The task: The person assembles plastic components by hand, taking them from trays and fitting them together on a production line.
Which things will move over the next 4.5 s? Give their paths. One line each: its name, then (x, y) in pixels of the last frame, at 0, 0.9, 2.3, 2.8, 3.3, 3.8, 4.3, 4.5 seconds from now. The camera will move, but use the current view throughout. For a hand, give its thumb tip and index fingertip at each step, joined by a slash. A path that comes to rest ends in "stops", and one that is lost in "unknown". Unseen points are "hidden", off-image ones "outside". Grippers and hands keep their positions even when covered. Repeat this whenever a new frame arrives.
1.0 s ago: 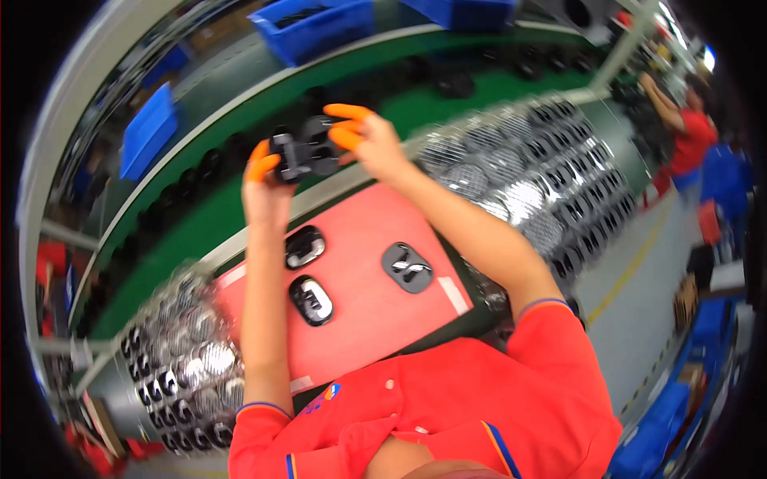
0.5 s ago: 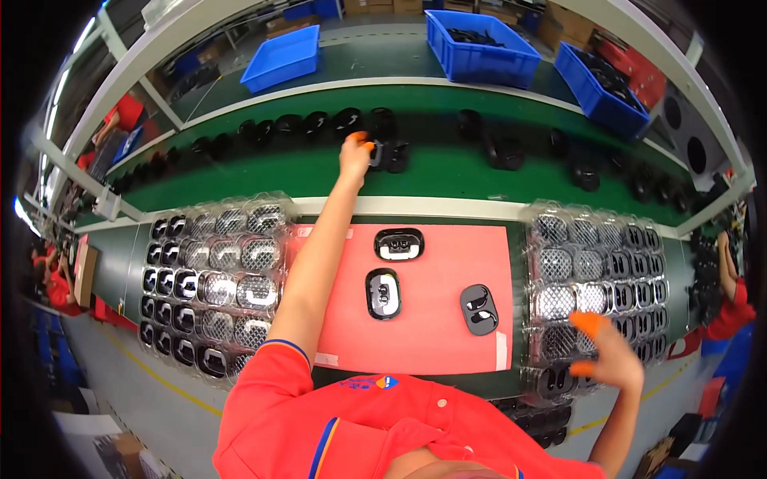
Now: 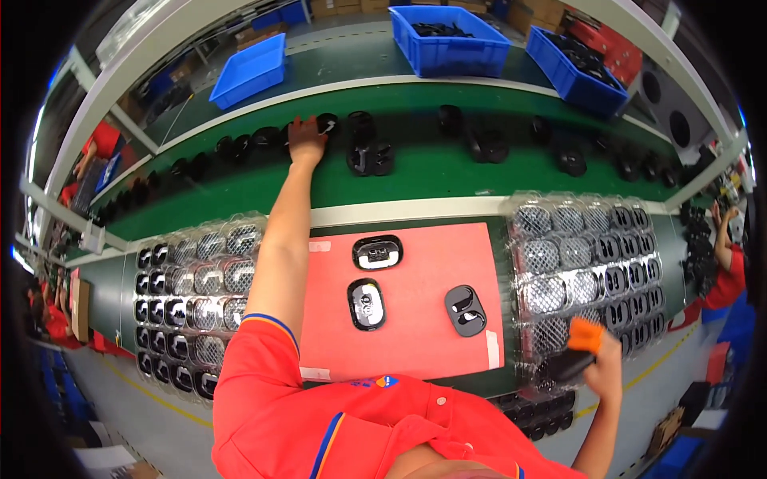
glossy black case shell: (297, 133) (430, 182) (300, 150) (303, 150) (308, 151) (315, 153) stops
black earbud case insert: (566, 365) (444, 191) (318, 153) (321, 153) (324, 152) stops
glossy black case shell: (326, 125) (326, 125) (326, 125) (326, 125) (348, 123) (386, 130) (448, 169) (447, 168)
black earbud case insert: hidden hidden (590, 359) (590, 359) (590, 359) (615, 279) (457, 182) (456, 181)
left hand: (330, 139)/(316, 115) (435, 178)/(420, 157) (291, 137)/(294, 137) (340, 121)/(326, 103) (347, 132)/(340, 103) (393, 123)/(393, 121) (459, 181)/(441, 156) (461, 188)/(441, 159)
right hand: (581, 355)/(575, 341) (464, 186)/(465, 162) (585, 268)/(581, 236) (610, 384)/(616, 345) (600, 375)/(618, 333) (612, 280)/(619, 253) (473, 176)/(468, 157) (471, 180)/(470, 160)

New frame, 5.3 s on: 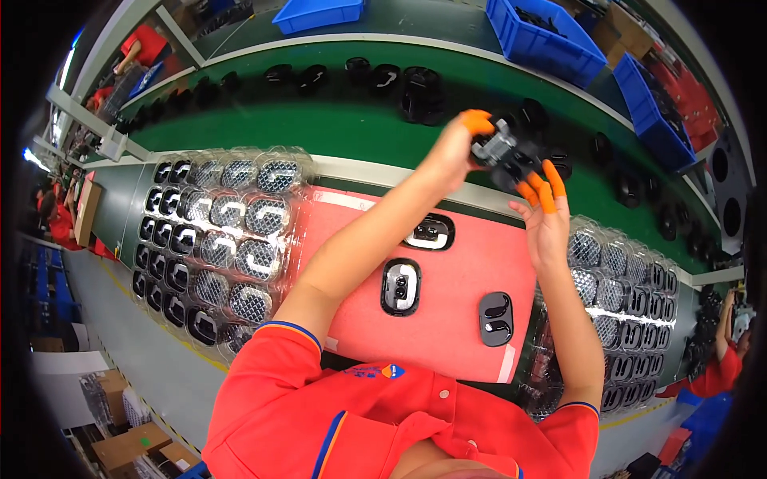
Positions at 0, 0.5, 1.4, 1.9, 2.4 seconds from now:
glossy black case shell: (495, 145) (348, 102) (367, 108) (383, 114) (383, 114)
black earbud case insert: (519, 169) (372, 111) (407, 114) stops
glossy black case shell: (313, 79) (313, 79) (416, 51) (359, 83) (343, 77)
left hand: (485, 120)/(491, 113) (342, 91)/(333, 86) (396, 55)/(382, 45) (331, 67)/(349, 64) (342, 60)/(365, 55)
right hand: (551, 184)/(547, 165) (525, 187)/(518, 172) (521, 187)/(513, 174) (628, 254)/(632, 222) (658, 278)/(664, 266)

